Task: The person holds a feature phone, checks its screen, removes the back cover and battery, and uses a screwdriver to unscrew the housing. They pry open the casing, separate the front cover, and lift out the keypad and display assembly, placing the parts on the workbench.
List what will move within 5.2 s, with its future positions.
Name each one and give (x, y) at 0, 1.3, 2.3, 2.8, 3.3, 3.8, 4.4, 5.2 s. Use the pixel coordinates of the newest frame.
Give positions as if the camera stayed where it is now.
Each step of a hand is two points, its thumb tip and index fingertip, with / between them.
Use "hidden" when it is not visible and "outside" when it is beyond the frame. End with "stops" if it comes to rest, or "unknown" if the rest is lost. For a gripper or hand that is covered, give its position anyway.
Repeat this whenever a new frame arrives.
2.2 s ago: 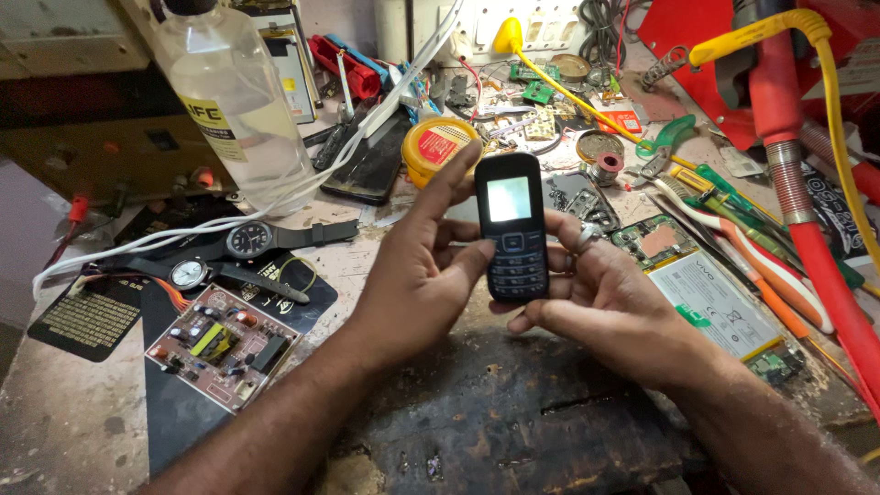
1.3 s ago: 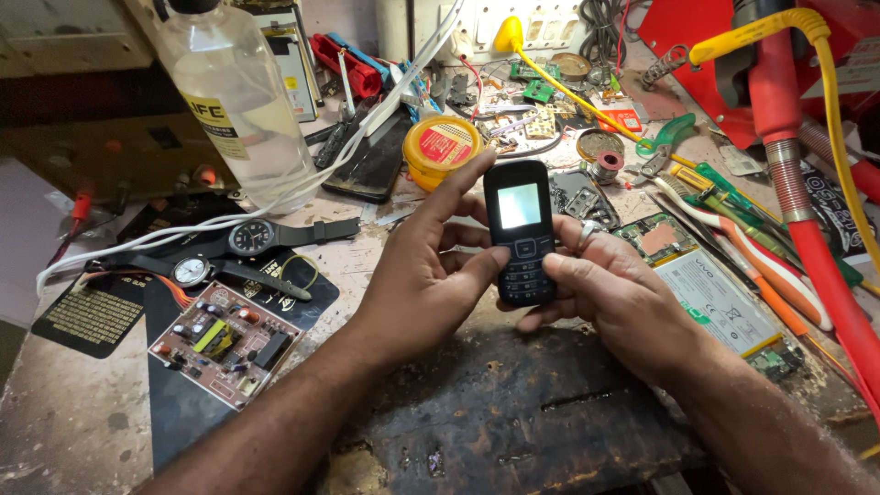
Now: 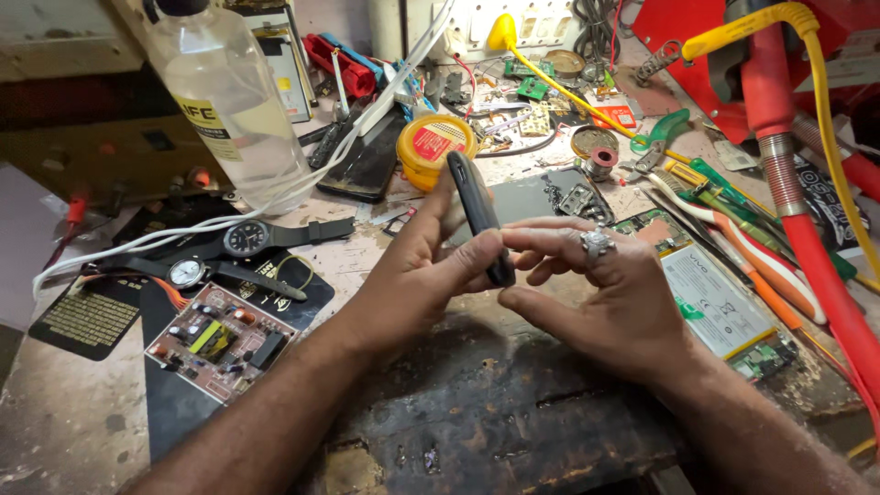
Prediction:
black feature phone: (480, 220) (495, 230) (493, 233) (492, 235) (491, 246) (492, 247) (478, 241) (389, 184)
left hand: (488, 236)/(464, 157) (495, 249)/(457, 137) (509, 311)/(468, 168) (524, 303)/(452, 157) (506, 311)/(448, 178) (507, 309)/(444, 183) (500, 299)/(440, 154) (368, 165)/(371, 92)
right hand: (511, 298)/(502, 239) (529, 269)/(506, 218) (523, 306)/(527, 223) (531, 304)/(530, 247) (520, 315)/(544, 224) (522, 318)/(546, 221) (512, 314)/(531, 213) (456, 273)/(456, 216)

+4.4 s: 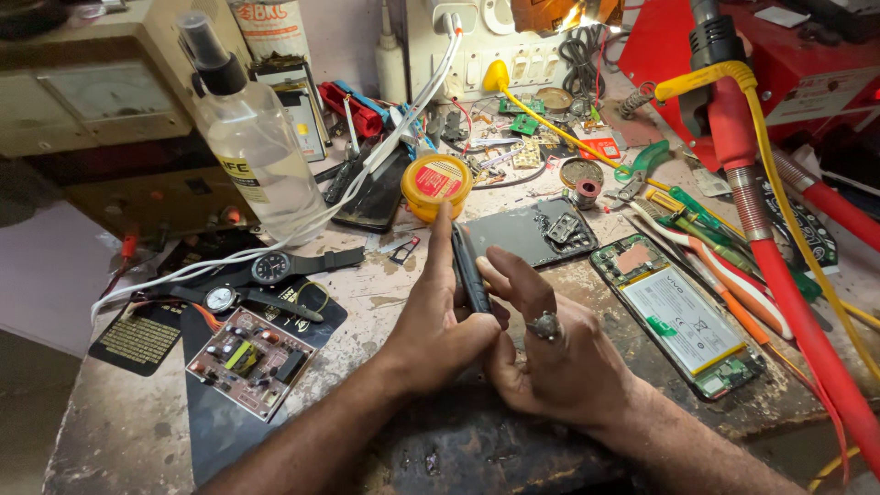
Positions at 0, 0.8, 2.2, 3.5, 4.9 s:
black feature phone: (469, 271) (381, 227) (407, 262) (387, 274) (387, 274)
small Samsung battery: hidden (398, 235) (469, 277) stops
black smartphone case: hidden hidden (72, 454) (522, 260) (533, 271)
left hand: (490, 321)/(437, 194) (375, 208)/(377, 143) (410, 252)/(397, 217) (394, 216)/(391, 206) (526, 317)/(521, 290)
right hand: (500, 333)/(511, 249) (453, 297)/(453, 246) (469, 241)/(485, 244) (493, 305)/(539, 199) (507, 300)/(547, 223)

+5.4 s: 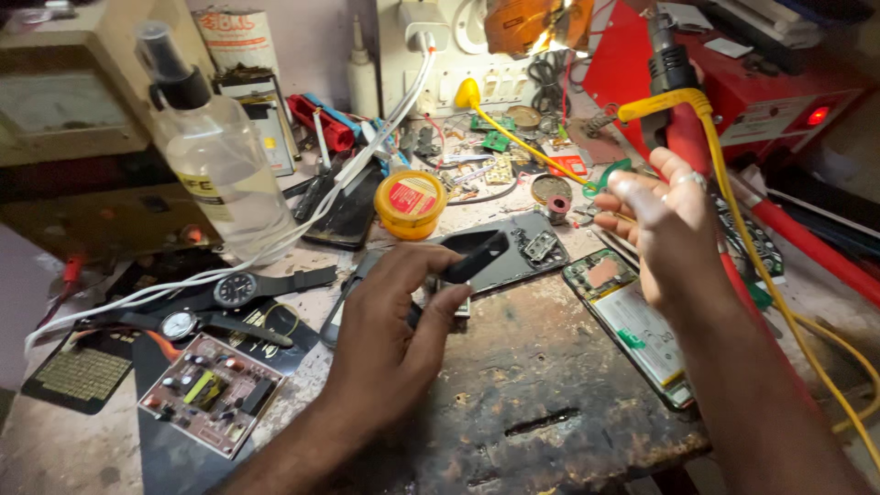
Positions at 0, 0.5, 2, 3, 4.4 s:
yellow soldering iron: (646, 106) (638, 103) (703, 310) (694, 314) (691, 316)
left hand: (458, 289)/(457, 263) (441, 272)/(441, 236) (447, 280)/(445, 238) stops
right hand: (617, 182)/(650, 150) (621, 107)/(648, 85) (752, 310)/(719, 316) (746, 315)/(719, 315) (770, 323)/(748, 313)

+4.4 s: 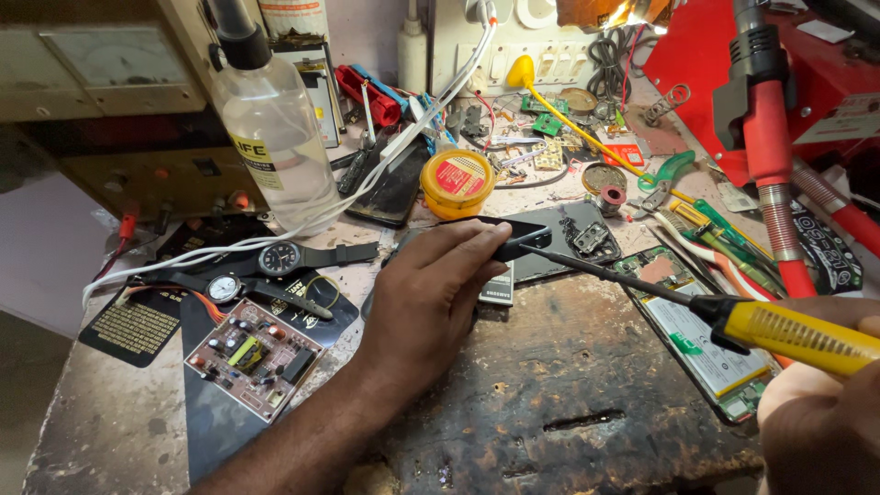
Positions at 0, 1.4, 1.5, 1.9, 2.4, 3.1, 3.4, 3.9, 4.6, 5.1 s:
yellow soldering iron: (773, 326) (763, 324) (762, 324) (743, 328) (730, 333) (726, 331) (715, 331) stops
right hand: (859, 341)/(827, 328) (847, 348)/(824, 328) (844, 348)/(822, 327) (830, 346)/(810, 327) (814, 358)/(801, 339) (784, 306)/(740, 313) (795, 342)/(735, 345) (785, 337)/(744, 328) (754, 357)/(794, 335) (765, 380)/(791, 369)

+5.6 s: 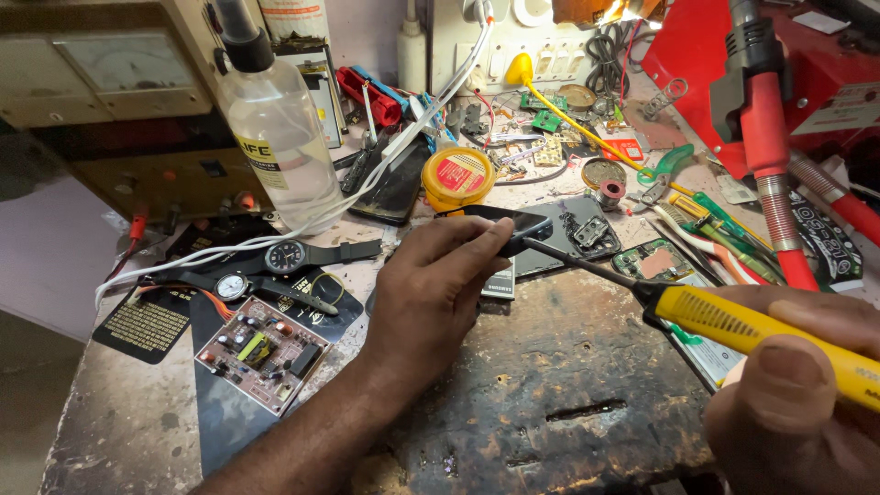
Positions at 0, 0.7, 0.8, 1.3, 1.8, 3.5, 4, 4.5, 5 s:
black feature phone: hidden hidden hidden hidden hidden (403, 276) (403, 276) (403, 276) (422, 262)
black smartphone case: (509, 228) (509, 227) (508, 226) (509, 227) (508, 226) (107, 324) hidden hidden hidden
yellow soldering iron: (715, 318) (716, 319) (715, 319) (722, 321) (721, 320) (814, 54) (819, 37) (733, 70) (724, 89)
left hand: (503, 266)/(510, 221) (500, 265)/(507, 220) (502, 266)/(509, 221) (503, 266)/(510, 221) (505, 266)/(509, 221) (145, 386)/(124, 349) unknown
right hand: (774, 379)/(804, 360) (786, 303)/(748, 315) (772, 318)/(756, 305) (775, 338)/(774, 308) (749, 383)/(784, 331) (777, 58)/(770, 70) (803, 30)/(784, 75) (698, 80)/(722, 75) (584, 276)/(592, 257)

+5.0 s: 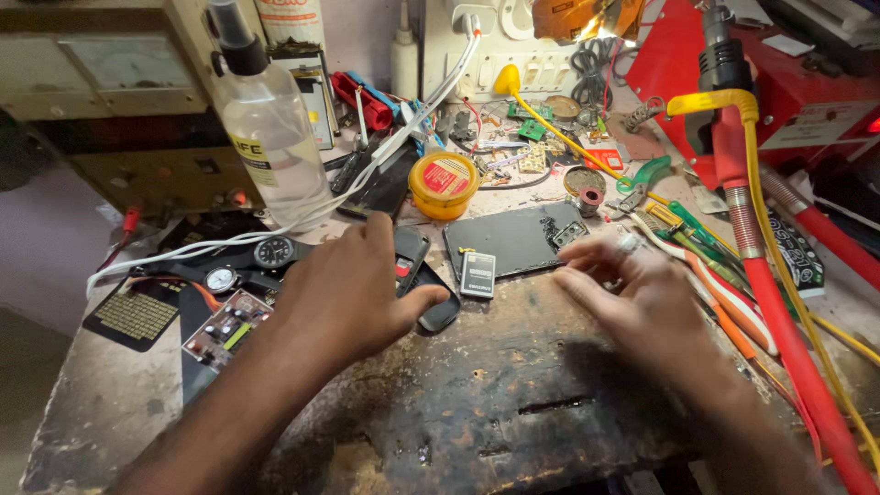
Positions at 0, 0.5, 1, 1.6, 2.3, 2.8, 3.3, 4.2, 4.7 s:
black feature phone: (407, 261) (394, 242) (356, 214) (371, 222) (436, 249) (499, 340) (512, 344) (494, 348) (501, 348)
small Samsung battery: (477, 274) (477, 274) (470, 269) (438, 295) (404, 282) stops
small green screwdriver: hidden hidden hidden hidden hidden hidden (566, 258) (488, 277) (480, 315)
left hand: (441, 301)/(372, 247) (412, 259)/(363, 199) (382, 198)/(351, 154) (362, 184)/(346, 159) (440, 235)/(423, 190) (509, 370)/(478, 294) (515, 389)/(481, 312) (447, 387)/(439, 301) (451, 377)/(463, 318)
right hand: (559, 277)/(567, 260) (494, 320)/(503, 292) (468, 296)/(457, 274) (458, 313)/(432, 277) (624, 235)/(619, 234) (680, 233)/(684, 227) (580, 246)/(595, 219) (487, 310)/(518, 243) (485, 348)/(506, 285)

